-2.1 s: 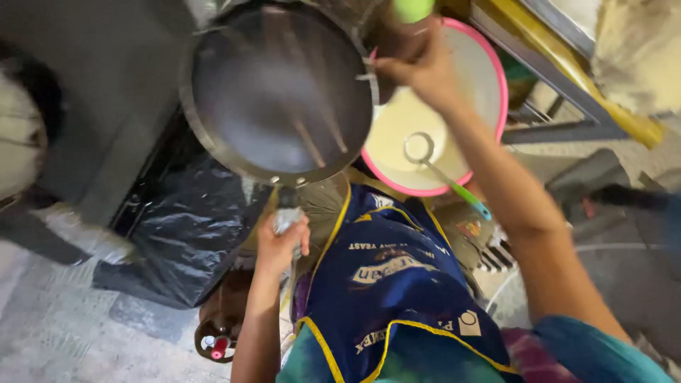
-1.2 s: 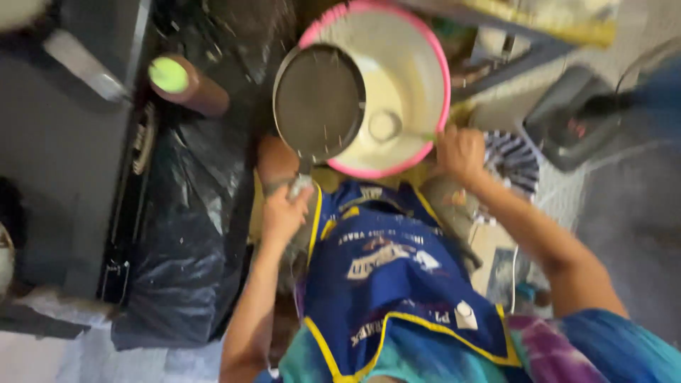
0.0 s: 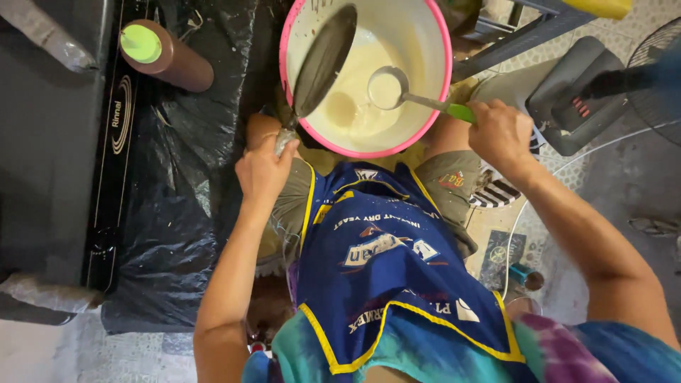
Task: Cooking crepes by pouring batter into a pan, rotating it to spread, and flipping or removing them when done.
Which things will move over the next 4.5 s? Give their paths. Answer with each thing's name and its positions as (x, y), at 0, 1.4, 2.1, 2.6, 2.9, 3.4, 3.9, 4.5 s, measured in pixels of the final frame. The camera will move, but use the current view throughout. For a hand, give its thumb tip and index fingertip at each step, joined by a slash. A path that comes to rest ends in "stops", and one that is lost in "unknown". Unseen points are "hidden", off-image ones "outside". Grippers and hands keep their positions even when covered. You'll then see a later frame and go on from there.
black frying pan with wrapped handle: (325, 62) (362, 29) (393, 58) (400, 63) (357, 54) (373, 65) (374, 70) (357, 70)
metal ladle with green handle: (418, 100) (405, 68) (464, 46) (457, 40) (463, 71) (408, 125) (400, 126) (406, 128)
left hand: (298, 142)/(278, 147) (345, 114)/(353, 129) (353, 141)/(349, 154) (359, 140)/(353, 155) (327, 134)/(310, 129) (319, 132)/(299, 123) (314, 142)/(303, 126) (342, 153)/(325, 147)
right hand: (477, 125)/(471, 110) (473, 121)/(462, 97) (499, 123)/(505, 92) (488, 116)/(495, 84) (493, 128)/(498, 105) (432, 147)/(426, 137) (433, 154)/(428, 134) (265, 199)/(254, 188)

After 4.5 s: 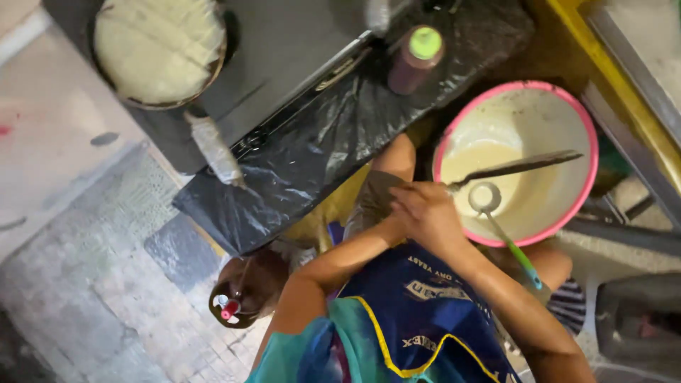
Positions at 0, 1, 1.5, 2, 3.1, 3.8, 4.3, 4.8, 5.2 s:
black frying pan with wrapped handle: (521, 166) (145, 38) (172, 48) stops
black frying pan with wrapped handle: (158, 45) outside (595, 80) outside outside outside (579, 48) (292, 95) (434, 147)
chocolate squeeze bottle with green cap: (415, 61) (415, 61) (415, 61) (415, 61) (415, 61) (415, 61) (415, 61) (412, 63) (540, 136)
left hand: (447, 213)/(439, 198) (202, 125)/(212, 133) (174, 162)/(180, 150) (375, 156)/(357, 171) (429, 193)/(411, 174) (441, 206)/(425, 186) (543, 215)/(535, 157) (327, 214)/(323, 213) (395, 230)/(382, 235)
right hand: (390, 205)/(392, 190) (396, 123)/(359, 106) (604, 215)/(578, 183) outside outside outside (596, 185)/(541, 190) (387, 90)/(443, 32) (513, 140)/(557, 126)

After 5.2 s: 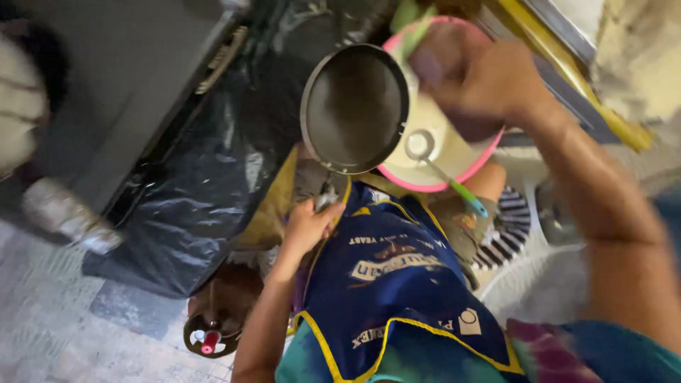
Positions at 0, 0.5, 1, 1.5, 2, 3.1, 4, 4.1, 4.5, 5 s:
black frying pan with wrapped handle: (354, 109) (431, 129) (353, 76) (280, 93) (401, 113) (434, 79) (465, 88) (466, 105) (470, 107) (442, 89)
metal ladle with green handle: (443, 174) (443, 174) (443, 174) (443, 174) (468, 162) (529, 124) (520, 127) (522, 124) (559, 113) (504, 154)
chocolate squeeze bottle with green cap: (447, 69) (478, 151) (473, 56) (387, 38) (304, 22) stops
left hand: (342, 206)/(331, 214) (393, 204)/(382, 212) (347, 198)/(333, 201) (308, 207)/(294, 205) (354, 186)/(340, 195) (384, 130)/(374, 145) (419, 140)/(412, 158) (419, 144)/(408, 162) (410, 162)/(401, 173) (389, 148)/(374, 154)
right hand: (422, 82)/(460, 54) (461, 187)/(485, 158) (451, 62)/(489, 35) (346, 90)/(359, 39) (477, 183)/(477, 172) (531, 174)/(533, 149) (516, 185)/(522, 161) (514, 182)/(525, 157) (535, 177)/(549, 157) (503, 189)/(512, 178)

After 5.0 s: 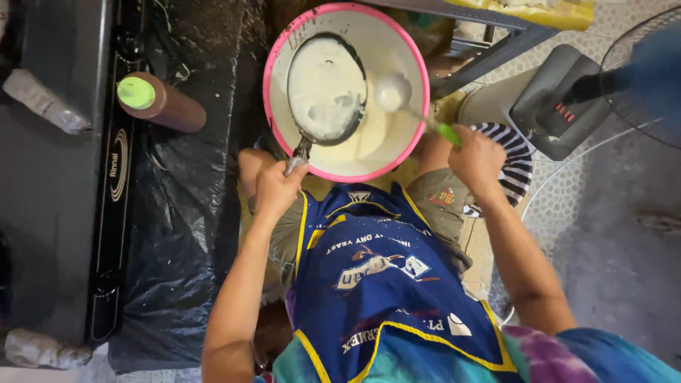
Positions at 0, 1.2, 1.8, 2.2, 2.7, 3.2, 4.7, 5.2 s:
black frying pan with wrapped handle: (327, 89) (360, 106) (349, 101) (341, 88) (298, 52) outside (62, 123) (62, 123)
black frying pan with wrapped handle: (43, 101) (43, 101) (43, 101) (43, 101) outside outside outside (93, 117)
metal ladle with green handle: (420, 117) (403, 138) (392, 147) stops
chocolate squeeze bottle with green cap: (164, 104) (164, 104) (164, 104) (164, 104) (164, 104) (164, 104) (164, 104) (221, 106)
left hand: (306, 166)/(300, 176) (303, 173)/(286, 161) (305, 172)/(293, 164) (323, 174)/(312, 177) (280, 154)/(293, 173) (18, 89)/(54, 97) (310, 179)/(307, 177) (283, 195)/(262, 181)
right hand: (449, 144)/(454, 129) (431, 156)/(430, 152) (426, 165)/(418, 152) (206, 178)/(183, 143) outside (320, 32)/(285, 13) outside (268, 171)/(254, 181)

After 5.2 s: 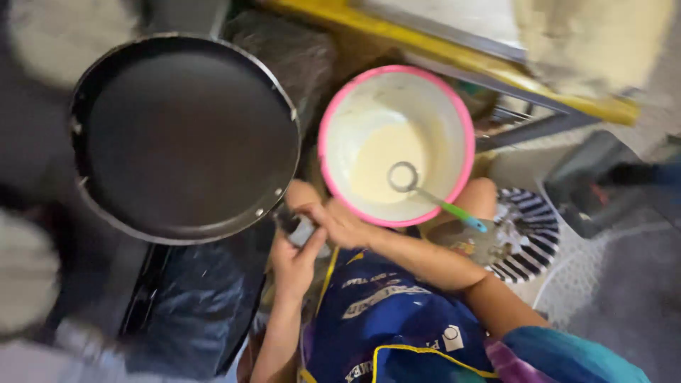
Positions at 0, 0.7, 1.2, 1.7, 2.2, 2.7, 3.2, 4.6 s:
black frying pan with wrapped handle: (185, 138) (321, 178) (397, 175) (294, 149) (204, 185) (356, 163) (363, 153) (389, 109)
metal ladle with green handle: (431, 198) (431, 198) (431, 198) (431, 198) (431, 198) (439, 191) (450, 193) (436, 162)
chocolate squeeze bottle with green cap: (289, 144) (371, 161) (445, 191) (394, 121) (313, 132) (238, 143) stops
left hand: (328, 231)/(311, 215) (324, 264)/(319, 277) (378, 249)/(369, 259) (317, 258)/(312, 266) (290, 285)/(283, 278) (338, 248)/(327, 261) (334, 223)/(311, 228) (380, 190)/(382, 202)
right hand: (317, 206)/(299, 211) (357, 186)/(368, 140) (436, 222)/(446, 176) (379, 127)/(411, 87) (288, 170)/(282, 138) (465, 199)/(469, 200) (490, 214)/(491, 205) (496, 211)/(486, 188)

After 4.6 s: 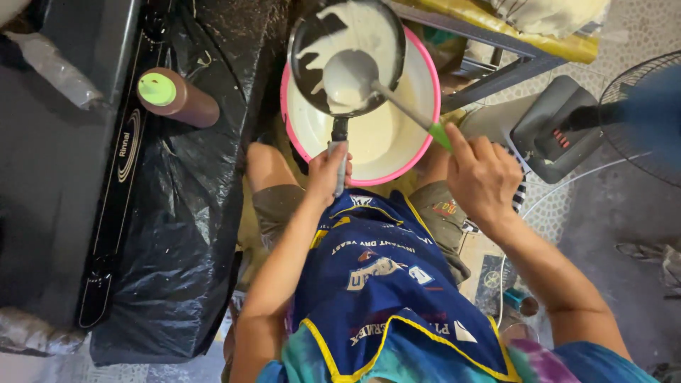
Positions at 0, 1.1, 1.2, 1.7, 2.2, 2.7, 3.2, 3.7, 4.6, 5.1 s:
black frying pan with wrapped handle: (34, 331) (34, 331) (34, 331) (34, 331) (34, 331) (34, 331) (34, 331) (34, 331) outside (23, 90)
black frying pan with wrapped handle: (347, 55) (396, 101) (387, 103) (395, 108) (391, 109) (381, 107) (366, 118) (334, 113) (211, 133) outside
metal ladle with green handle: (396, 102) (438, 83) (433, 87) (427, 91) (423, 88) (436, 91) (399, 158) stops
left hand: (344, 145)/(349, 158) (352, 180)/(352, 189) (346, 179)/(346, 189) (353, 182)/(352, 191) (350, 181)/(348, 192) (343, 178)/(339, 188) (314, 179)/(297, 171) (332, 181)/(323, 194) (269, 242)/(264, 236) (34, 303)/(67, 294)
right hand: (460, 150)/(449, 127) (467, 143)/(476, 116) (465, 143)/(473, 119) (453, 143)/(461, 123) (456, 141)/(457, 122) (461, 141)/(467, 122) (425, 174)/(419, 165) (427, 166)/(428, 150) outside (234, 201)/(184, 190)

